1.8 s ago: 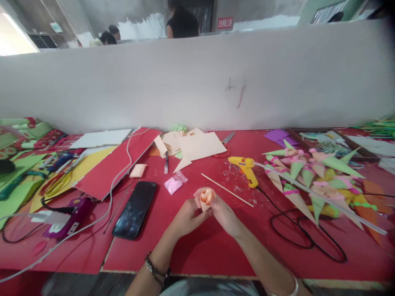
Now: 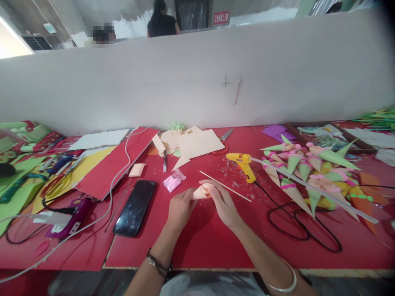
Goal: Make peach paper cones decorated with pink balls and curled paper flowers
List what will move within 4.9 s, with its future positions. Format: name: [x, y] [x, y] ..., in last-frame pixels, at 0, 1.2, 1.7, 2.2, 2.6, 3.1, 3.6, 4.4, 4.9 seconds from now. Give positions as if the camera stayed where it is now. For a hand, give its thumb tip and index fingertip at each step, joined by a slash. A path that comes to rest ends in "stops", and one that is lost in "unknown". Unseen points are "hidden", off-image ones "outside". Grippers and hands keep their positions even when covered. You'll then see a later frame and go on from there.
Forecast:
peach paper cone: [202, 192] [207, 193] [203, 191] [196, 196] [195, 199] [197, 199] [197, 200] [196, 197] [205, 203]
left hand: [193, 197]/[195, 194] [208, 208]/[206, 211] unknown
right hand: [212, 186]/[202, 183] [201, 193]/[202, 191] [200, 194]/[199, 194] [198, 197]/[197, 198] [196, 199]/[196, 199] [196, 200]/[196, 202] [196, 200]/[195, 201] [200, 199]/[199, 194] [209, 201]/[214, 194]

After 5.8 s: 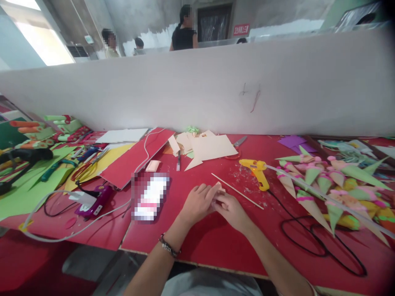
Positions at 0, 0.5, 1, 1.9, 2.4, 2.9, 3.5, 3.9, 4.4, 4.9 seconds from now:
plastic bag of pink clay: [206, 194] [209, 197] [211, 199] [210, 193] [201, 188] [189, 178] [183, 181] [180, 182] [176, 184] [189, 180]
small pink clay ball: hidden hidden hidden hidden hidden hidden hidden hidden [211, 157] [211, 168]
left hand: [217, 203]/[219, 186] [208, 186]/[210, 186] [211, 185]/[213, 194] [202, 179]/[206, 186] [189, 180]/[191, 181] [205, 186]/[224, 182] [199, 173]/[202, 169] [196, 174]/[196, 172] [199, 174]/[198, 174] [200, 166]/[202, 157]
right hand: [213, 201]/[206, 201] [217, 197]/[208, 188] [214, 201]/[205, 193] [225, 188]/[221, 192] [227, 186]/[225, 188] [207, 211]/[201, 209] [205, 173]/[196, 167] [194, 171]/[194, 166] [210, 150]/[205, 154] [214, 164]/[208, 169]

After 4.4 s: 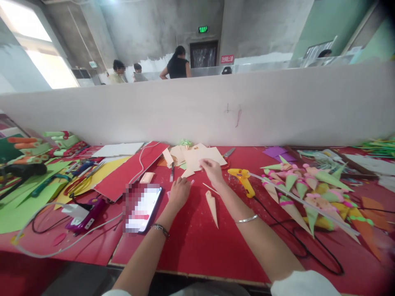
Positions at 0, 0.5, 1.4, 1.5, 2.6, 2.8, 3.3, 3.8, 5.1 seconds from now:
plastic bag of pink clay: [169, 194] [181, 190] stops
small pink clay ball: [201, 168] [200, 177] hidden hidden hidden hidden [225, 202] [231, 197] [220, 199]
left hand: [191, 184]/[191, 185] [192, 176]/[194, 168] [186, 199]/[198, 187] [185, 196]/[206, 188] [194, 194]/[216, 188] [190, 191]/[217, 186] [196, 188]/[219, 185] [219, 204]/[207, 186] [216, 212]/[217, 200]
right hand: [200, 161]/[196, 165] [202, 173]/[197, 178] [185, 228]/[182, 199] [189, 220]/[192, 190] [197, 221]/[200, 191] [211, 211]/[211, 186] [226, 204]/[219, 196] [232, 198]/[229, 192] [223, 205]/[218, 197]

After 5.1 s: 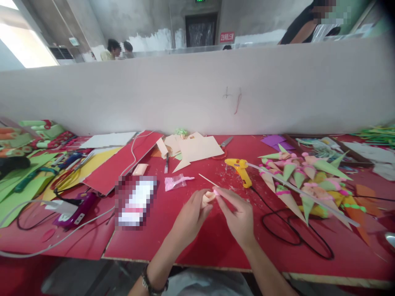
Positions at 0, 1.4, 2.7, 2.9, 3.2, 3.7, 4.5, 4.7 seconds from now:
peach paper cone: [207, 199] [191, 205] [191, 205] [191, 205] [197, 200] [195, 186] [199, 188] [198, 188]
plastic bag of pink clay: [175, 183] [168, 183] [166, 182] [163, 191] [165, 185] stops
small pink clay ball: [215, 192] [203, 196] [203, 196] [203, 196] [203, 196] [197, 173] [202, 175] [202, 176]
left hand: [210, 205]/[212, 193] [191, 176]/[191, 179] [187, 183]/[189, 187] [185, 179]/[187, 177] [200, 211]/[197, 199] [200, 180]/[200, 184] [208, 190]/[205, 181] [206, 189]/[205, 182]
right hand: [218, 199]/[213, 190] [192, 177]/[188, 177] [213, 172]/[212, 173] [215, 173]/[211, 175] [209, 178]/[208, 179] [211, 177]/[207, 175] [203, 185]/[198, 185] [202, 186]/[200, 182]

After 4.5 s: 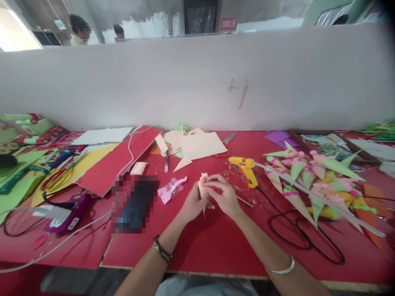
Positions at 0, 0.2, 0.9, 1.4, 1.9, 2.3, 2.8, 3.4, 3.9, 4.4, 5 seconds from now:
peach paper cone: [202, 189] [202, 190] [187, 181] [177, 176] [180, 177] [182, 179] [184, 180] [182, 179] [182, 179] [183, 180] [187, 180]
small pink clay ball: [205, 175] [205, 176] [189, 168] [188, 169] stops
left hand: [213, 192]/[208, 181] [211, 191]/[209, 183] [194, 182]/[191, 178] [182, 178]/[178, 175] [185, 182]/[180, 174] [187, 181]/[182, 174] [187, 183]/[183, 176] [186, 180]/[181, 175] [188, 182]/[185, 174] [190, 177]/[189, 179] [195, 184]/[192, 181]
right hand: [207, 187]/[202, 187] [206, 187]/[204, 183] [207, 182]/[203, 179] [189, 180]/[184, 181] [190, 181]/[186, 181] [190, 181]/[186, 180] [193, 179]/[191, 179] [197, 174]/[197, 175] stops

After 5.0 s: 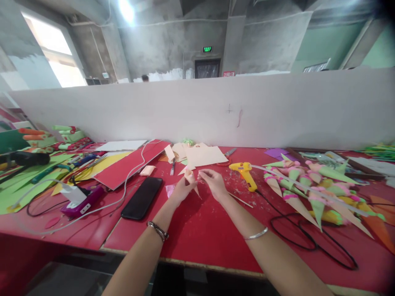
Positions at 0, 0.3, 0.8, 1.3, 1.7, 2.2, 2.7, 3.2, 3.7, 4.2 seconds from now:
peach paper cone: [191, 178] [195, 180] [195, 180] [178, 173] [189, 176] [186, 176] [187, 179] [186, 179] [185, 177] [192, 180]
small pink clay ball: [192, 171] [193, 171] [193, 170] [173, 163] [192, 168] [189, 168] [188, 168] [185, 166] [184, 165] [189, 168]
left hand: [197, 182]/[195, 181] [199, 182]/[199, 181] [200, 184]/[199, 177] [185, 174]/[182, 172] [195, 181]/[194, 180] [194, 177]/[193, 177] [193, 176]/[196, 176] [191, 174]/[195, 175] [188, 173]/[194, 174] [198, 178]/[198, 184]
right hand: [200, 173]/[198, 173] [197, 176]/[196, 175] [198, 174]/[197, 176] [198, 183]/[194, 179] [197, 184]/[197, 185] [202, 173]/[200, 172] [199, 176]/[198, 174] [198, 175]/[195, 174] [200, 174]/[199, 175] [202, 171]/[201, 171]

